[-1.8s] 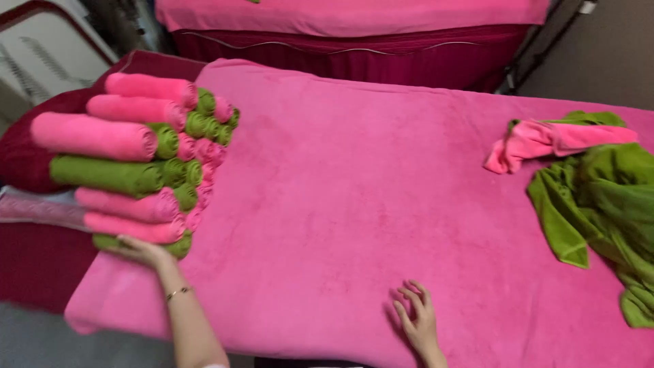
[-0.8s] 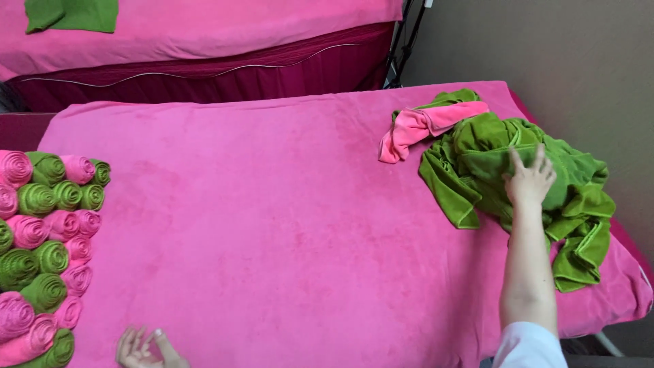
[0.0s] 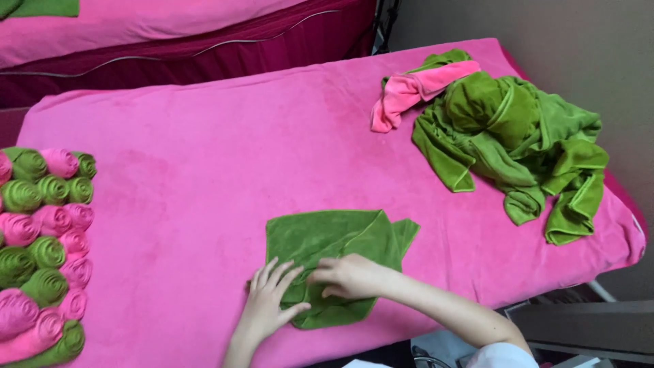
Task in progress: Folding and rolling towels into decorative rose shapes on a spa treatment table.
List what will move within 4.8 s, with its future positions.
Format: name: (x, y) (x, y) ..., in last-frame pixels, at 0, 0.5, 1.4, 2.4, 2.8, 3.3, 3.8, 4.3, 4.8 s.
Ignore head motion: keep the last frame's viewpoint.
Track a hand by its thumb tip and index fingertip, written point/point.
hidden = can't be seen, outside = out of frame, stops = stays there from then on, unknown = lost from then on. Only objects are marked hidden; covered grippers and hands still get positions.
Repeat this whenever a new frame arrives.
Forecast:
green towel: (337, 250) (315, 269) (263, 318) (259, 313) (278, 328) (279, 315) (275, 364) (249, 167) (259, 135)
left hand: (309, 306)/(301, 269) (297, 292)/(292, 287) (284, 302)/(282, 280) (310, 310)/(310, 251) outside (305, 337)/(283, 301) outside (173, 131)/(181, 114) (237, 192)/(246, 189)
right hand: (325, 294)/(310, 281) (340, 275)/(334, 243) (382, 240)/(372, 222) (403, 288)/(386, 288) (459, 288)/(444, 275) (329, 261)/(338, 228) (377, 348)/(387, 346) (358, 112)/(348, 107) (367, 162)/(358, 157)

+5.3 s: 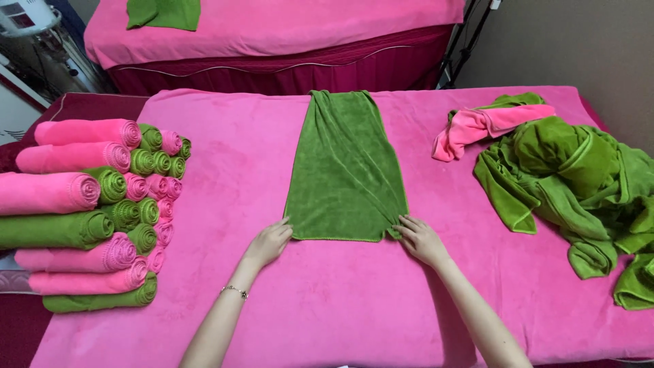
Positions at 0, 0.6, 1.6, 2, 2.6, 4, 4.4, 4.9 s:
green towel: (345, 172) (345, 197) (350, 218) (353, 216) (353, 215) (348, 221) (344, 207) (345, 197)
left hand: (294, 236)/(296, 230) (290, 303)/(288, 294) (292, 300)/(270, 301) (300, 236)/(291, 253) (274, 195)/(274, 192) (293, 196)/(282, 203) (292, 143)/(286, 151) (283, 118)/(271, 125)
right hand: (399, 236)/(393, 226) (433, 281)/(417, 268) (437, 335)/(427, 315) (438, 334)/(428, 313) (443, 338)/(429, 318) (407, 259)/(405, 247) (380, 146)/(383, 137) (375, 112)/(382, 114)

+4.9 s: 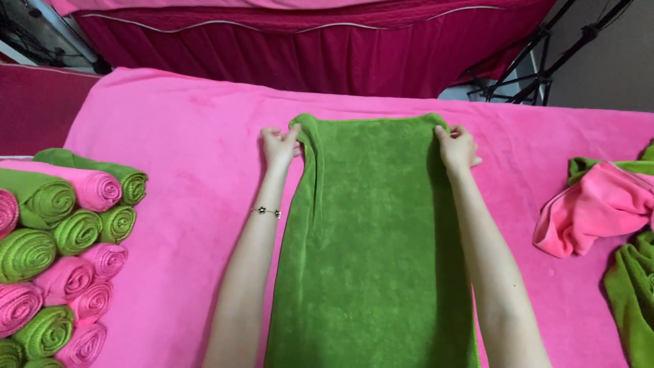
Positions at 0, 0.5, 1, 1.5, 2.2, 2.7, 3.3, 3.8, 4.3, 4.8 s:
green towel: (373, 250) (371, 246) (370, 244) (361, 269) (363, 294) (372, 299) (371, 299) (373, 287) (370, 283) (367, 314)
left hand: (298, 124)/(280, 129) (292, 135)/(285, 125) (300, 155)/(279, 138) (295, 212)/(283, 218) (279, 334)/(272, 334) outside outside (301, 282)/(286, 287) (274, 257)/(256, 251) outside
right hand: (437, 128)/(445, 131) (450, 132)/(472, 121) (446, 138)/(454, 128) (441, 324)/(458, 299) outside outside outside outside outside outside

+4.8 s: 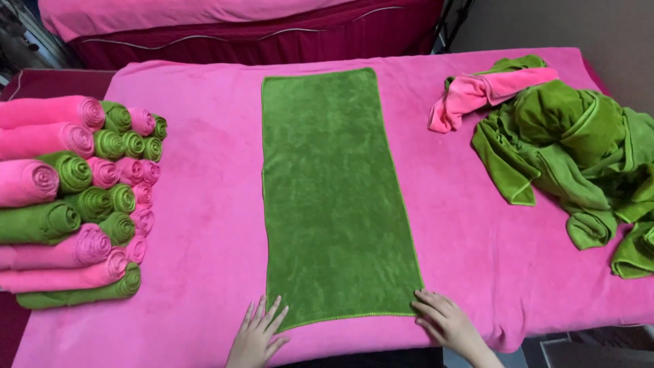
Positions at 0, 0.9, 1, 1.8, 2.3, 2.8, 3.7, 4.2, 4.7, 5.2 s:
green towel: (332, 192) (335, 197) (335, 198) (334, 195) (337, 194) (338, 195) (334, 191) (333, 195) (327, 188) (322, 176)
left hand: (292, 339)/(289, 304) (264, 356)/(265, 350) (265, 341)/(266, 334) (294, 272)/(264, 253) (278, 239)/(264, 237) (271, 252)/(255, 257) (322, 308)/(280, 279) (290, 343)/(276, 316) (280, 354)/(276, 340) (278, 345)/(262, 335)
right hand: (416, 321)/(413, 303) (426, 333)/(426, 323) (426, 331)/(426, 315) (390, 239)/(405, 219) (344, 267)/(351, 243) (351, 276)/(357, 253) (380, 307)/(393, 270) (431, 328)/(422, 312) (393, 230)/(388, 222) (277, 181)/(280, 177)

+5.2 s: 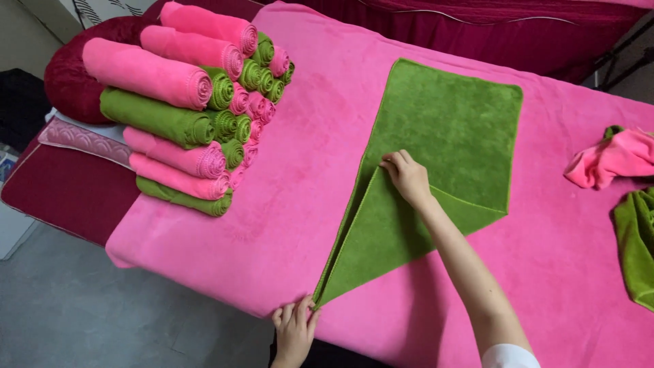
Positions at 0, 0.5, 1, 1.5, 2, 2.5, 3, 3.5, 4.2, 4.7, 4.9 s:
green towel: (429, 174) (431, 172) (426, 174) (426, 179) (426, 179) (429, 181) (427, 185) (407, 211) (409, 215) (401, 219) (394, 221)
left hand: (321, 310)/(311, 295) (316, 304)/(312, 303) (311, 301)/(294, 295) (393, 249)/(377, 221) (369, 279)/(352, 242) (312, 308)/(311, 291) (286, 300)/(288, 291) (219, 295)/(229, 287) (320, 258)/(292, 237) (322, 260)/(288, 239) (363, 250)/(334, 219)
right hand: (381, 161)/(386, 158) (366, 158)/(373, 157) (366, 159)/(369, 155) (384, 250)/(383, 224) (463, 223)/(469, 193) (494, 221)/(493, 208) (500, 218)/(493, 211) (466, 279)/(467, 273) (350, 203)/(353, 194) (348, 194)/(352, 180) (399, 201)/(407, 177)

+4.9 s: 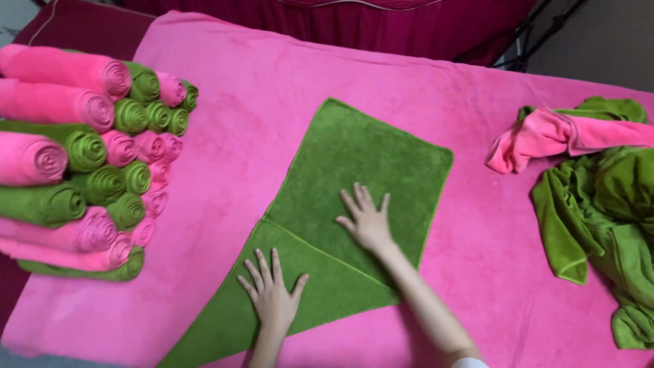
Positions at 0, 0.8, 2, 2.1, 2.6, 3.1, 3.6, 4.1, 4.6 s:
green towel: (332, 240) (332, 240) (331, 235) (333, 235) (333, 234) (322, 235) (307, 238) (306, 227) (310, 222)
left hand: (306, 277)/(270, 251) (314, 241)/(282, 222) (373, 283)/(363, 275) (404, 319)/(387, 288) (395, 299)/(391, 291) (343, 271)/(340, 268) (273, 250)/(269, 257) (267, 245)/(262, 255) (315, 258)/(283, 232)
right hand: (335, 217)/(341, 190) (316, 204)/(311, 182) (450, 148)/(457, 152) (449, 148)/(456, 153) (446, 147)/(460, 156) (416, 116)/(432, 118) (341, 98)/(355, 99) (326, 97)/(335, 99) (325, 184)/(328, 156)

